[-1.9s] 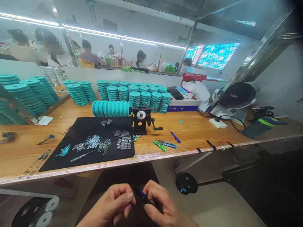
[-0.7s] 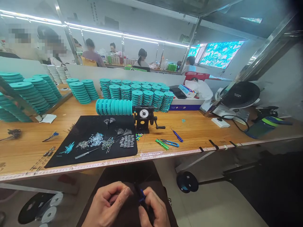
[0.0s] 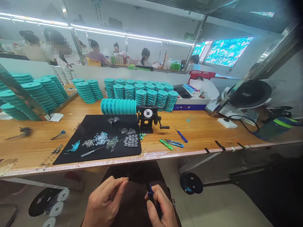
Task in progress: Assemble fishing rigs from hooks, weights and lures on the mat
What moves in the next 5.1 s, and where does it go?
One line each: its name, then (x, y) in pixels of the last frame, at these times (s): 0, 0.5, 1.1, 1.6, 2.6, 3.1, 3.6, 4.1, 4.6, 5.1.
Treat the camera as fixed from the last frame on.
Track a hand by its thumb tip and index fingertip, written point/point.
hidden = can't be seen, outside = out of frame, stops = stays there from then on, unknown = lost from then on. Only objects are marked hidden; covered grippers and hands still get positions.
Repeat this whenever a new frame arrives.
black pliers with dark blue handles: (151, 193) (143, 193) (146, 200) (147, 194) (143, 200) (188, 153) (195, 138) stops
small light blue cutters: (175, 143) (175, 143) (175, 143) (175, 143) (175, 143) (175, 143) (172, 142) (168, 158) (159, 177) (160, 191)
thin fishing line rig: (128, 178) (132, 183) (135, 191) (130, 179) (132, 190) (134, 186) (135, 183) (134, 182) (139, 184) (139, 186)
left hand: (125, 186)/(128, 183) (126, 190)/(132, 186) (134, 192)/(133, 204) (128, 185)/(130, 185) (133, 192)/(131, 203) unknown
right hand: (150, 199)/(151, 207) (145, 202)/(148, 208) (145, 209)/(147, 217) (148, 204)/(151, 210) (145, 210)/(146, 216) (185, 157)/(185, 162) (178, 141)/(177, 139) (163, 159)/(160, 161) (142, 178)/(142, 181) (143, 187)/(142, 190)

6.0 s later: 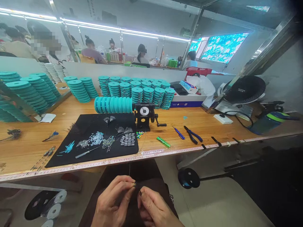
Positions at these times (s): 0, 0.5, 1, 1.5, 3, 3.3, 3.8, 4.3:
small light blue cutters: (140, 192) (141, 190) (170, 136) (175, 137) stops
left hand: (131, 190)/(136, 190) (133, 190)/(136, 191) (134, 190)/(136, 189) (135, 191)/(136, 195) (114, 205)/(120, 196) (136, 182)/(136, 186) (133, 183)/(134, 190) (128, 175)/(130, 178)
right hand: (142, 192)/(140, 208) (145, 191)/(144, 211) (169, 137)/(168, 135) (143, 186)/(144, 193) (136, 185)/(139, 188) (132, 191)/(134, 194) (132, 191)/(133, 199) (135, 187)/(133, 194)

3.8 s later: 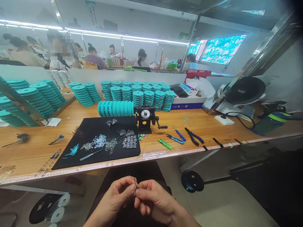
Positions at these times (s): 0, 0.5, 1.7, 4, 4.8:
blue bunch of wire-loop stoppers: (59, 138) (59, 138) (59, 138) (52, 132) (132, 187)
thin fishing line rig: (136, 185) (133, 184) (136, 184) (140, 177) (147, 179)
left hand: (135, 185)/(136, 191) (130, 176)/(132, 179) (135, 185)/(136, 190) (61, 135)/(49, 129) (135, 188)/(132, 183)
right hand: (134, 192)/(135, 200) (137, 188)/(136, 195) (136, 188)/(136, 195) (141, 174)/(142, 180) (150, 178)/(149, 183)

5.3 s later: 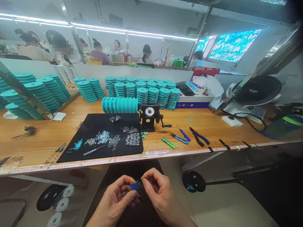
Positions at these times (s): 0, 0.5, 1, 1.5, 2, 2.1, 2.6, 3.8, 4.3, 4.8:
thin fishing line rig: (142, 179) (143, 180) (144, 180) (141, 185) (141, 185) (140, 185) (141, 186) (140, 188) (141, 190) (142, 190)
left hand: (138, 190)/(136, 187) (137, 186)/(136, 191) (138, 188)/(134, 197) (138, 190)/(136, 194) (139, 189)/(135, 195) (138, 188)/(135, 195) (138, 189)/(135, 195) (139, 188)/(135, 196) (141, 192)/(140, 198) (138, 183)/(140, 194)
right hand: (144, 179)/(143, 185) (146, 181)/(145, 185) (147, 179)/(145, 184) (144, 186)/(142, 191) (145, 188)/(142, 191) (145, 187)/(142, 190) (145, 188)/(141, 190) (144, 190)/(141, 193) (144, 192)/(141, 195) (145, 191)/(143, 196)

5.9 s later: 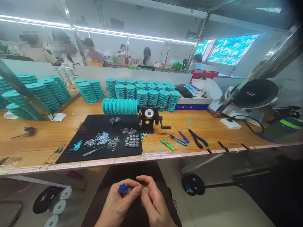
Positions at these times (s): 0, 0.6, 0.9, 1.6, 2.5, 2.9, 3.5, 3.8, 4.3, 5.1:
blue bunch of wire-loop stoppers: (123, 189) (128, 182) (131, 183) (130, 183) (130, 186) (130, 184) (132, 186) (133, 186) (133, 190) (128, 192)
thin fishing line rig: (142, 187) (158, 167) (150, 179) (140, 177) (138, 184) (139, 182) (139, 185) (138, 187) (137, 192) (140, 186)
left hand: (143, 187)/(141, 192) (133, 183)/(128, 171) (136, 187)/(129, 185) (134, 183)/(135, 190) (139, 185)/(136, 193) (137, 185)/(134, 192) (138, 186)/(135, 195) (138, 187)/(135, 197) (140, 193)/(138, 197) (138, 190)/(137, 194)
right hand: (143, 190)/(138, 180) (158, 170)/(159, 175) (153, 176)/(152, 183) (142, 178)/(140, 182) (139, 185)/(140, 191) (143, 182)/(140, 186) (142, 186)/(139, 190) (141, 188)/(138, 192) (136, 193)/(139, 196) (144, 183)/(142, 189)

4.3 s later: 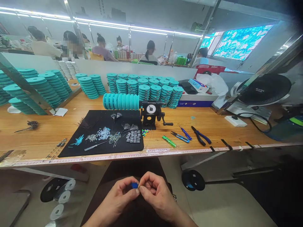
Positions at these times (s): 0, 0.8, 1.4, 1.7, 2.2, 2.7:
blue bunch of wire-loop stoppers: (134, 185) (130, 187) (128, 189) (129, 191) (126, 194) (126, 189)
thin fishing line rig: (139, 187) (142, 182) (140, 182) (140, 181) (138, 181) (140, 177)
left hand: (141, 189)/(139, 192) (139, 185)/(138, 189) (137, 186)/(137, 190) (136, 188)/(138, 189) (131, 188)/(137, 187) (132, 185)/(134, 188)
right hand: (138, 188)/(140, 191) (145, 179)/(144, 184) (143, 179)/(142, 186) (143, 179)/(142, 185) (140, 179)/(140, 185) (143, 175)/(142, 181)

